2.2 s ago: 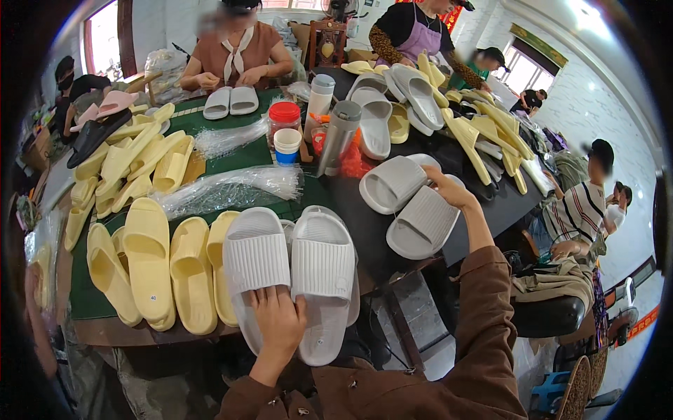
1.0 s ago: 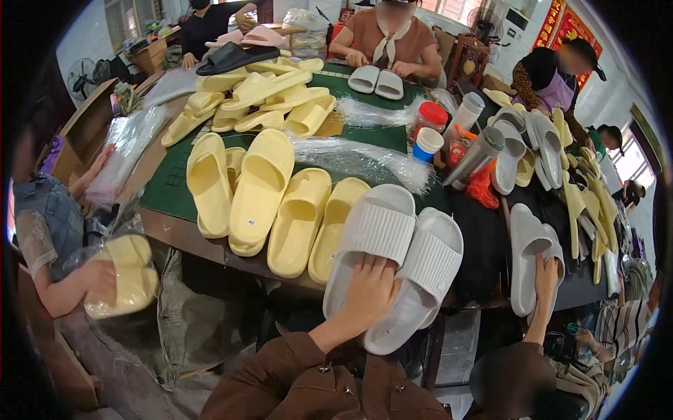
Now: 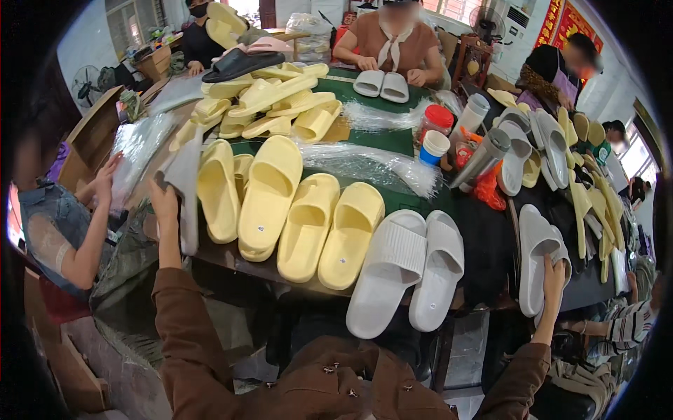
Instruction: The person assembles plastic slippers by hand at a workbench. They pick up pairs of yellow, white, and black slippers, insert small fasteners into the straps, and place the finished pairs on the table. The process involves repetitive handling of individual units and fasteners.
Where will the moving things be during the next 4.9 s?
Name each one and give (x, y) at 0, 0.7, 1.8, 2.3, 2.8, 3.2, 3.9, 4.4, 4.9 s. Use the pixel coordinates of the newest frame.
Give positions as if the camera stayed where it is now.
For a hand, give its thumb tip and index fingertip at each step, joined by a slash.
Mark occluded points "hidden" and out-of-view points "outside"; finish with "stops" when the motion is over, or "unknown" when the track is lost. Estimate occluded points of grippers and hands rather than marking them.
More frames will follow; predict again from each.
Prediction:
pair of white slippers: (184, 184) (157, 174) (157, 174) (157, 174) (157, 174) (157, 174) (157, 174) (157, 174) hidden
pair of white slippers: (407, 269) (407, 269) (407, 269) (407, 269) (412, 270) (286, 210) (173, 183) (175, 188) (175, 188)
pair of white slippers: (543, 260) (544, 267) (542, 266) (539, 267) (538, 268) (545, 265) (530, 259) (375, 243) (378, 240)
pair of yellow slippers: (330, 231) (338, 224) (170, 165) (183, 191) (183, 191) (183, 191) hidden hidden hidden
left hand: (165, 186)/(154, 174) (350, 241)/(350, 212) (168, 165)/(162, 158) (332, 253)/(340, 238) (430, 286)/(426, 260) (275, 229)/(272, 214) (176, 185)/(168, 175) (331, 237)/(338, 215) (386, 276)/(392, 249)
right hand: (548, 256)/(556, 256) (550, 261)/(557, 260) (546, 256)/(554, 257) (549, 260)/(556, 264) (548, 258)/(554, 261) (551, 261)/(557, 263) (541, 258)/(541, 268) (383, 239)/(389, 235) (555, 251)/(556, 243)

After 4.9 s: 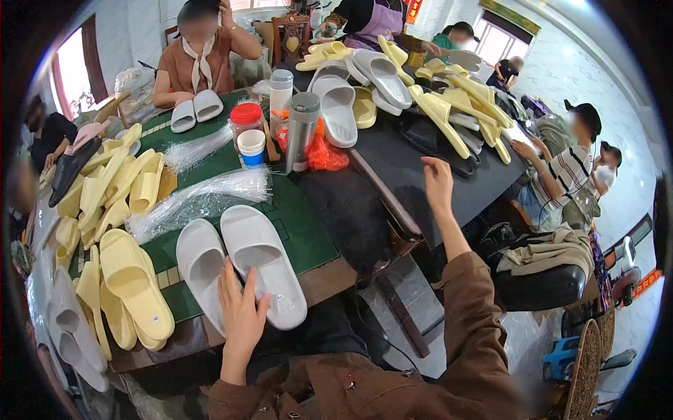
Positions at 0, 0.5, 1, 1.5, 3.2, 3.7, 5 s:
pair of white slippers: (240, 268) (237, 269) (237, 278) (237, 281) (240, 289) stops
pair of black slippers: (436, 144) (429, 150) (407, 184) (397, 187) stops
thin clear plastic fastener: hidden hidden hidden hidden (269, 189) (356, 167) (255, 335)
left hand: (263, 298)/(251, 271) (264, 298)/(250, 272) (263, 305)/(248, 280) (268, 308)/(251, 281) (247, 208)/(237, 183) (250, 207)/(242, 191) (228, 289)/(240, 283)
right hand: (425, 166)/(421, 159) (425, 159)/(425, 159) (421, 208)/(417, 211) (378, 197)/(378, 186) (289, 177)/(285, 180) (404, 146)/(398, 153) (289, 373)/(286, 379)

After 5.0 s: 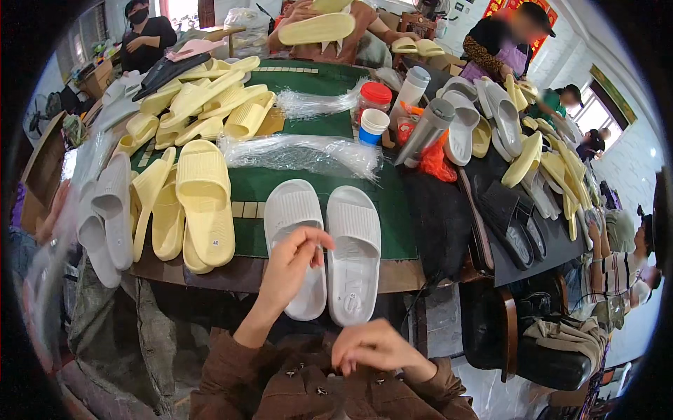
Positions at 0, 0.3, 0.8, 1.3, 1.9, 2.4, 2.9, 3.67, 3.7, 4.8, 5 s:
thin clear plastic fastener: (328, 299) (343, 280) (320, 305) (324, 257) (327, 238) (327, 235) (322, 224) (320, 195) (319, 195) (329, 183) (329, 171)
left hand: (317, 245)/(332, 244) (328, 276)/(340, 276) (309, 270)/(320, 266) (308, 249)/(299, 226) (339, 261)/(308, 215) (338, 249)/(315, 217) (333, 246)/(314, 230) (338, 248)/(319, 227) (339, 249)/(321, 228) (328, 225)/(322, 205) (328, 179)/(327, 171)
right hand: (345, 347)/(337, 352) (358, 251)/(343, 248) (350, 246)/(338, 239) (352, 259)/(345, 254) (344, 252)/(342, 233) (341, 244)/(341, 236) (356, 229)/(352, 228) (325, 183)/(328, 182) (323, 183)/(325, 182) (329, 170)/(328, 168) (334, 171)/(333, 166)

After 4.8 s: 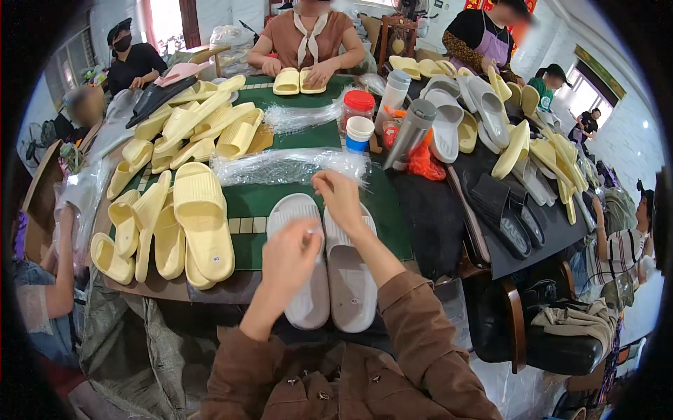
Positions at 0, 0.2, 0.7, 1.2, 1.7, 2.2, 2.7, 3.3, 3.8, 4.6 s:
left hand: (319, 234)/(311, 216) (315, 190)/(314, 182) (316, 190)/(315, 190) (313, 191)/(315, 192) (313, 194)/(312, 193) (312, 195)/(312, 190) (312, 196)/(313, 194) (314, 200)/(314, 195) (299, 196)/(293, 173) (331, 233)/(338, 216)
right hand: (316, 182)/(315, 179) (321, 181)/(320, 177) (323, 185)/(322, 182) (322, 190)/(319, 187) (321, 192)/(318, 188) (321, 193)/(319, 190) (326, 187)/(325, 184) (335, 181)/(331, 181) (362, 173)/(355, 173) (511, 206)/(525, 204)

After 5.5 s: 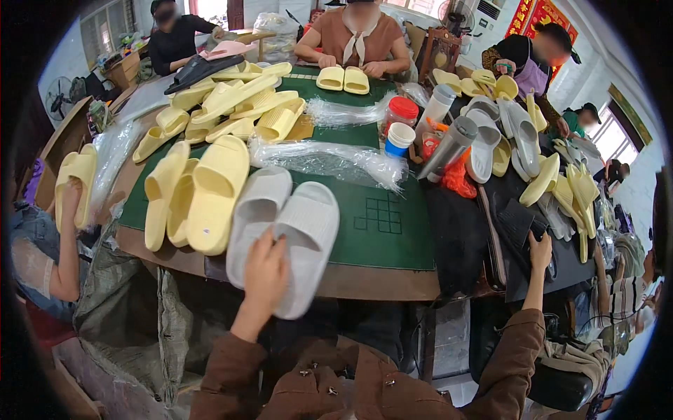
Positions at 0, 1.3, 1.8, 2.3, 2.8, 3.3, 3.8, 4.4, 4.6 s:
pair of white slippers: (282, 239) (206, 218) stops
pair of black slippers: (526, 235) (350, 242) (356, 244) (347, 253) (347, 253) (347, 252) (345, 252) (345, 252) (351, 257)
left hand: (279, 259)/(279, 240) (316, 252)/(302, 220) (355, 233)/(342, 196) (353, 249)/(352, 221) unknown
right hand: (529, 229)/(540, 231) (357, 245)/(372, 234) (402, 234)/(405, 224) (414, 211)/(412, 202) (379, 136)/(370, 128) (411, 182)/(413, 177) (401, 201)/(400, 197) (396, 186)/(395, 186) (397, 184)/(396, 182)

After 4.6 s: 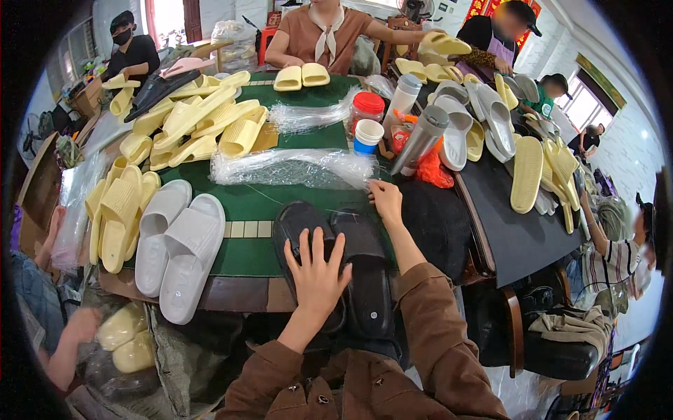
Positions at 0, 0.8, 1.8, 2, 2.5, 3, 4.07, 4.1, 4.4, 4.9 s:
thin clear plastic fastener: (366, 186) (329, 263) (350, 287) (337, 304) (341, 269) (343, 247) (338, 218) (336, 218) (338, 210) (323, 213)
left hand: (345, 265)/(341, 237) (305, 245)/(319, 228) (346, 308)/(359, 300) (329, 310)/(337, 291) (337, 278)/(311, 248) (361, 274)/(324, 249) (348, 264)/(330, 258) (347, 263)/(329, 257) (351, 263)/(330, 254) (350, 263)/(328, 251)
right hand: (372, 182)/(370, 180) (358, 272)/(339, 273) (363, 280)/(349, 282) (372, 277)/(360, 268) (371, 282)/(368, 271) (355, 260)/(350, 250) (372, 247)/(363, 243) (370, 232)/(362, 228) (339, 200)/(338, 196) (322, 205)/(320, 203)

